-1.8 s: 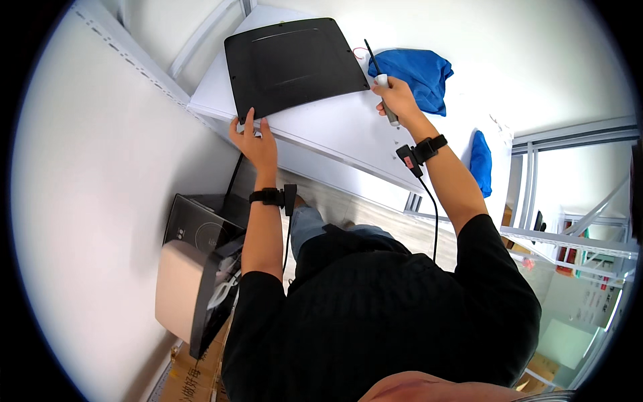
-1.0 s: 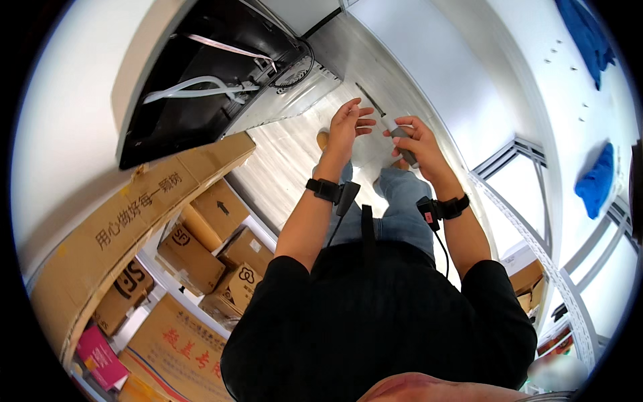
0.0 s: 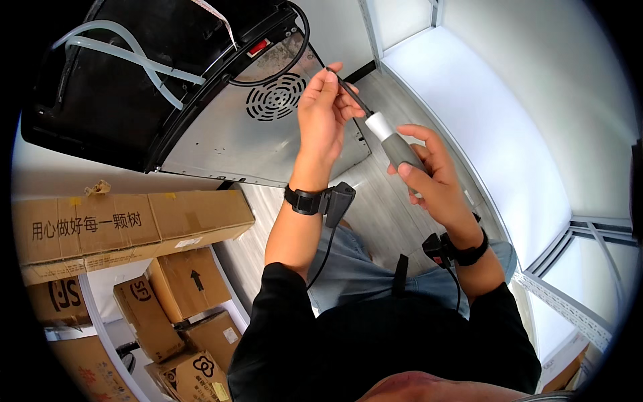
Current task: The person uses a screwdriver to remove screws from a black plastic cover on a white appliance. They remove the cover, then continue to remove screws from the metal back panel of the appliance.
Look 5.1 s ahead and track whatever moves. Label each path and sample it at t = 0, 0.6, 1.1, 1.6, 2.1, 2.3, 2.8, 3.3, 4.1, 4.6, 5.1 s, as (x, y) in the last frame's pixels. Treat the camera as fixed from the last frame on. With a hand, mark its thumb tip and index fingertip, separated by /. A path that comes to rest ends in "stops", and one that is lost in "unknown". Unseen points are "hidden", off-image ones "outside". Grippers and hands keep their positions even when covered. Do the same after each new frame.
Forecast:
grey and white screwdriver: (380, 126) (360, 113) (363, 108) (359, 105) (356, 114) (352, 117) (348, 121) (349, 120) (349, 120) (352, 121) (415, 147)
small screw: hidden hidden (312, 55) (311, 52) (312, 51) (313, 51) (312, 51) (312, 50) (312, 48) (312, 49) (378, 83)
left hand: (328, 73)/(344, 69) (311, 65)/(326, 56) (315, 62)/(328, 54) (334, 70)/(343, 71) (331, 72)/(340, 68) (330, 69)/(330, 65) (327, 68)/(328, 62) (328, 65)/(328, 61) (322, 64)/(327, 61) (318, 62)/(326, 59) (374, 73)/(385, 72)
right hand: (400, 169)/(399, 135) (380, 153)/(379, 125) (383, 149)/(381, 120) (384, 155)/(367, 121) (374, 143)/(367, 117) (355, 155)/(361, 121) (362, 152)/(354, 133) (362, 153)/(350, 138) (362, 157)/(356, 135) (361, 164)/(359, 142) (429, 180)/(416, 161)

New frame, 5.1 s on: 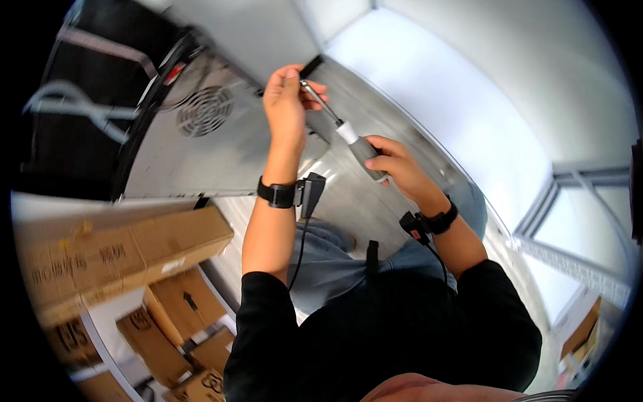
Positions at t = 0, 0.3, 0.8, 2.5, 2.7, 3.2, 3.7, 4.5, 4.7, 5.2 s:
grey and white screwdriver: (348, 133) (427, 136) (478, 149) (464, 136) (416, 136) (339, 143) (322, 134) (320, 130) (322, 135) (323, 139)
small screw: (300, 79) (400, 78) (471, 106) (501, 122) stops
left hand: (290, 71)/(304, 68) (397, 74)/(403, 78) (471, 101)/(471, 104) (455, 98)/(461, 100) (391, 90)/(398, 90) (299, 101)/(309, 94) (289, 97)/(300, 90) (290, 95)/(300, 90) (301, 98)/(302, 93) (302, 98)/(302, 91)
right hand: (369, 163)/(355, 147) (440, 160)/(425, 152) (487, 162)/(479, 164) (471, 149)/(464, 147) (426, 150)/(416, 149) (356, 164)/(346, 151) (336, 158)/(329, 140) (337, 151)/(325, 138) (329, 163)/(332, 138) (335, 159)/(326, 146)

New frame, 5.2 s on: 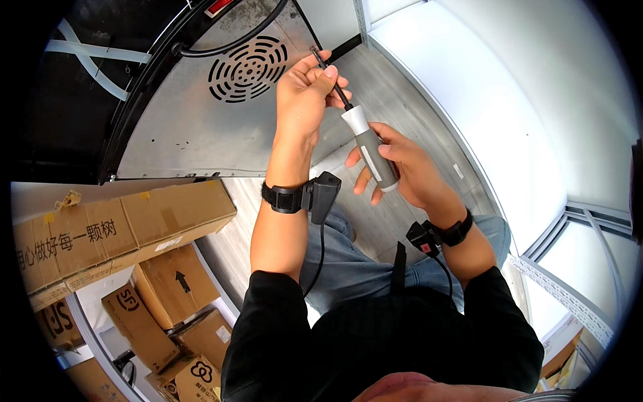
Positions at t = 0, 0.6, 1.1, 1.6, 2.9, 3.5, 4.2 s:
right hand: (375, 149)/(357, 129) (369, 152)/(352, 138) (358, 162)/(360, 133) (364, 158)/(363, 131) (384, 147)/(371, 130) (391, 141)/(370, 130) (391, 138)/(368, 130)

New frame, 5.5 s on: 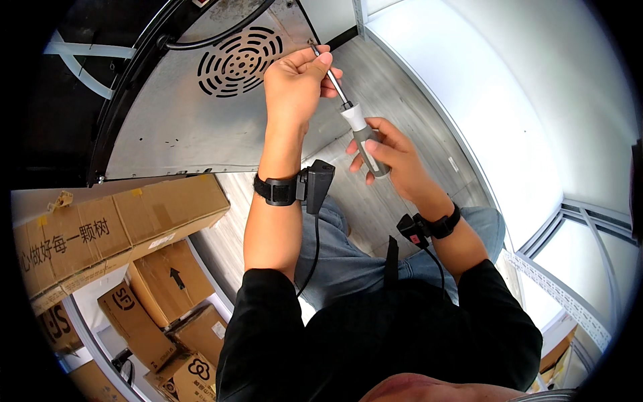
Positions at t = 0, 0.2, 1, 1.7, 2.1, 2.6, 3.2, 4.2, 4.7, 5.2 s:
grey and white screwdriver: (354, 118) (354, 118) (357, 119) (357, 122) (380, 135) (467, 154) (504, 201) (495, 199) (506, 196) (564, 218)
small screw: (310, 41) (309, 41) (306, 42) (302, 44) (340, 60) (541, 139) (514, 152) (512, 141) (600, 242) (600, 242)
left hand: (327, 54)/(329, 52) (322, 54)/(327, 50) (323, 54)/(326, 49) (297, 47)/(321, 51) (322, 58)/(339, 57) (461, 85)/(462, 86) (508, 148)/(505, 149) (506, 141)/(506, 138) (509, 156)/(508, 159) (571, 179)/(568, 175)
right hand: (365, 144)/(357, 125) (374, 141)/(361, 122) (384, 137)/(362, 124) (385, 140)/(362, 127) (405, 151)/(381, 138) (480, 175)/(466, 162) (503, 211)/(498, 207) (493, 206)/(489, 204) (511, 214)/(504, 204) (568, 235)/(564, 221)

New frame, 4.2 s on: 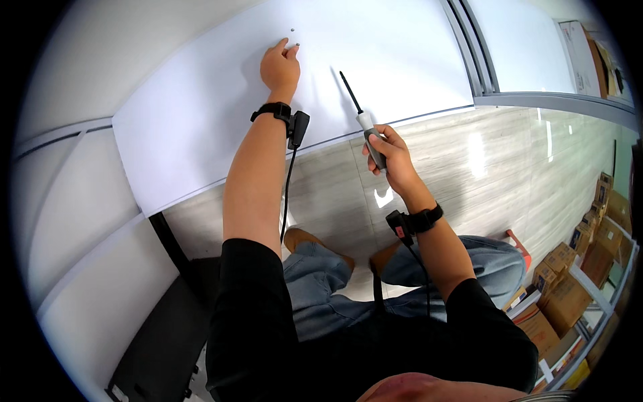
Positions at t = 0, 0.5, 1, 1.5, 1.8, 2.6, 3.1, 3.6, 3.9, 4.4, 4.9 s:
grey and white screwdriver: (365, 122) (364, 120) (464, 26) (450, 44) (431, 49) (452, 38) (457, 43) (442, 46) (448, 49) (441, 57) (433, 61)
small screw: (292, 43) outside stops
left hand: (293, 48)/(289, 44) (293, 94)/(305, 87) outside outside (290, 11)/outside outside outside outside outside outside outside
right hand: (373, 135)/(368, 133) (396, 130)/(375, 128) (502, 34)/(469, 25) (508, 58)/(468, 47) (491, 58)/(450, 52) (494, 82)/(465, 35) (516, 73)/(457, 56) (476, 94)/(456, 32) (511, 76)/(450, 61) (502, 92)/(438, 73) (471, 110)/(431, 69)

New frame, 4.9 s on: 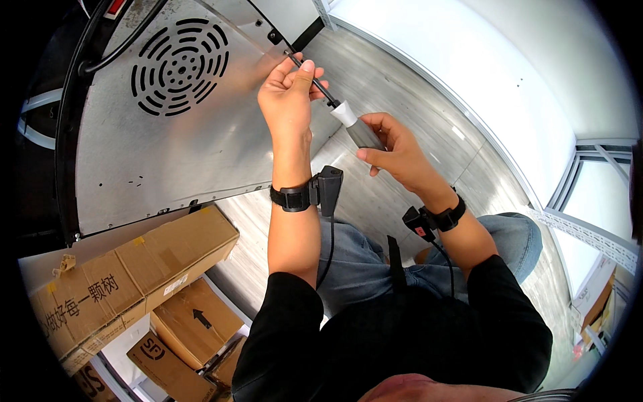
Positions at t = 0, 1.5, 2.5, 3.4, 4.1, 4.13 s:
grey and white screwdriver: (345, 115) (499, 128) (493, 146) (380, 98) (345, 107) (344, 107)
small screw: (286, 52) (507, 86) (508, 80) (518, 87) stops
left hand: (310, 61)/(305, 58) (497, 80)/(497, 83) (500, 83)/(499, 78) (337, 66)/(346, 65) (307, 71)/(311, 67) (307, 71)/(311, 66)
right hand: (359, 152)/(358, 123) (502, 141)/(500, 138) (493, 157)/(492, 155) (400, 112)/(390, 103) (365, 131)/(357, 113) (366, 130)/(357, 113)

